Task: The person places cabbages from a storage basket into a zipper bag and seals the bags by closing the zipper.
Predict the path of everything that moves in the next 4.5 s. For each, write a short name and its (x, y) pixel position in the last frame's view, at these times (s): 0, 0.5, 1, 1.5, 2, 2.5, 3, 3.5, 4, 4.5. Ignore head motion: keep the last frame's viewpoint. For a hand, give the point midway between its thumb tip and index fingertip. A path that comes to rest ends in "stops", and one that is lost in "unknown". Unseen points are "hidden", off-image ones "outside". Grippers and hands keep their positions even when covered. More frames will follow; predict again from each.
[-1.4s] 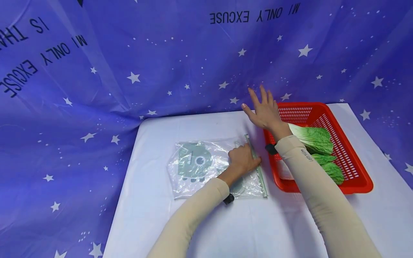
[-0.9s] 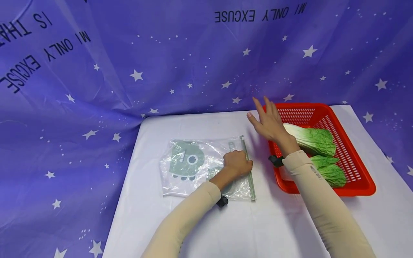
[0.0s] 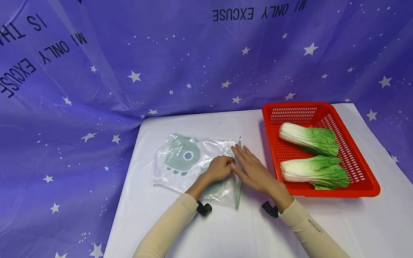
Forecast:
clear zipper bag with green dinosaur print: (199, 168) (200, 164) (200, 160) (205, 166) stops
left hand: (232, 168) (224, 161) (221, 161) (228, 170) (224, 168) (229, 166) stops
right hand: (232, 158) (233, 175) (231, 177) (229, 182) (223, 187) (232, 180) (252, 175) (289, 161) (306, 170) (305, 172)

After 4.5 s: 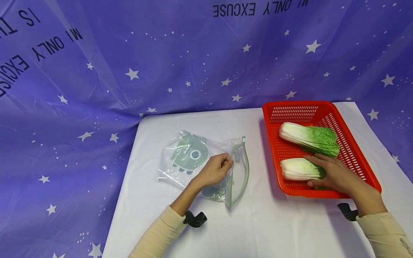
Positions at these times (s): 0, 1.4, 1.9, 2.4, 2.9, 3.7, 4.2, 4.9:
napa cabbage: (312, 170) (310, 163) (312, 163) (313, 161) (307, 162) (293, 164) (282, 165) (275, 167)
right hand: (305, 172) (305, 165) (309, 164) (312, 163) (305, 164) (291, 166) (278, 168) (271, 169)

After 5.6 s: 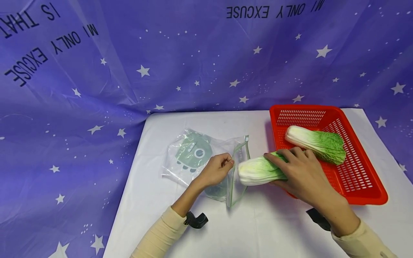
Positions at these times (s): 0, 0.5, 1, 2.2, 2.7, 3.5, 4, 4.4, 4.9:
clear zipper bag with green dinosaur print: (205, 165) (203, 164) (203, 164) (206, 163) (206, 162) (209, 159) stops
napa cabbage: (272, 169) (266, 171) (259, 169) (248, 172) (243, 174) (238, 175) (236, 171) (234, 172) (231, 175)
left hand: (231, 166) (229, 165) (230, 165) (234, 165) (237, 166) (239, 169) (236, 170) (234, 169) (232, 166)
right hand: (268, 170) (264, 171) (258, 166) (247, 169) (244, 168) (245, 166) (244, 163) (243, 162) (235, 174)

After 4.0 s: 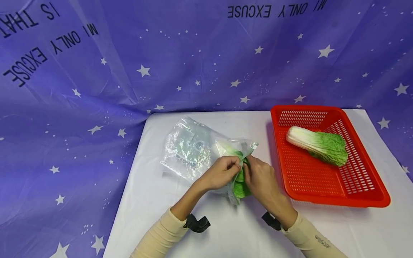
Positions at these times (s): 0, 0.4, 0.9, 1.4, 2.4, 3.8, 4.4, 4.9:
clear zipper bag with green dinosaur print: (208, 158) (208, 158) (208, 158) (209, 158) (208, 160) (230, 154) (229, 139) (219, 132)
napa cabbage: (236, 172) (235, 173) (231, 176) (229, 176) (228, 179) (229, 163) (221, 154) (206, 151)
left hand: (237, 171) (235, 170) (232, 167) (224, 160) (224, 160) (203, 141) (190, 115) (183, 104)
right hand: (244, 164) (244, 163) (236, 175) (257, 161) (242, 176) (261, 146) (274, 113) (255, 105)

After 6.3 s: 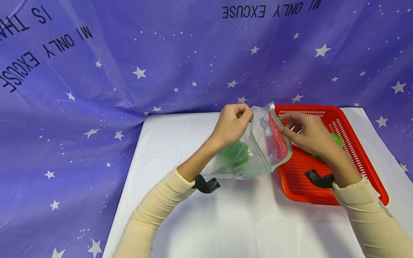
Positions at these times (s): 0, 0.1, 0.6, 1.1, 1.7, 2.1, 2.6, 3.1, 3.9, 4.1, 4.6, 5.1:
napa cabbage: (319, 143) (319, 143) (319, 143) (319, 143) (314, 146) (316, 145) (314, 144) (315, 148) (320, 140) (322, 140) (324, 144) (323, 163)
right hand: (279, 126) (281, 127) (292, 125) (298, 132) (303, 139) (302, 140) (301, 139) (307, 141) (312, 130) (312, 129) (317, 129) (314, 137)

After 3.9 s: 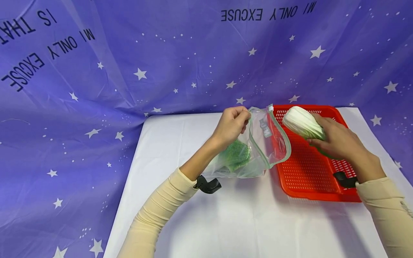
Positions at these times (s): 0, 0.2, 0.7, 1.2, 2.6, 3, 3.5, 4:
clear zipper bag with green dinosaur print: (248, 147) (248, 147) (247, 147) (248, 147) (246, 148) (246, 150) (238, 156) (237, 156)
napa cabbage: (232, 156) (232, 156) (232, 156) (232, 156) (231, 157) (231, 159) (226, 163) (224, 164)
napa cabbage: (314, 130) (315, 129) (317, 126) (312, 131) (288, 137) (278, 140) (254, 148) (245, 151)
right hand: (309, 128) (309, 127) (313, 126) (310, 134) (290, 139) (284, 137) (267, 150) (264, 155)

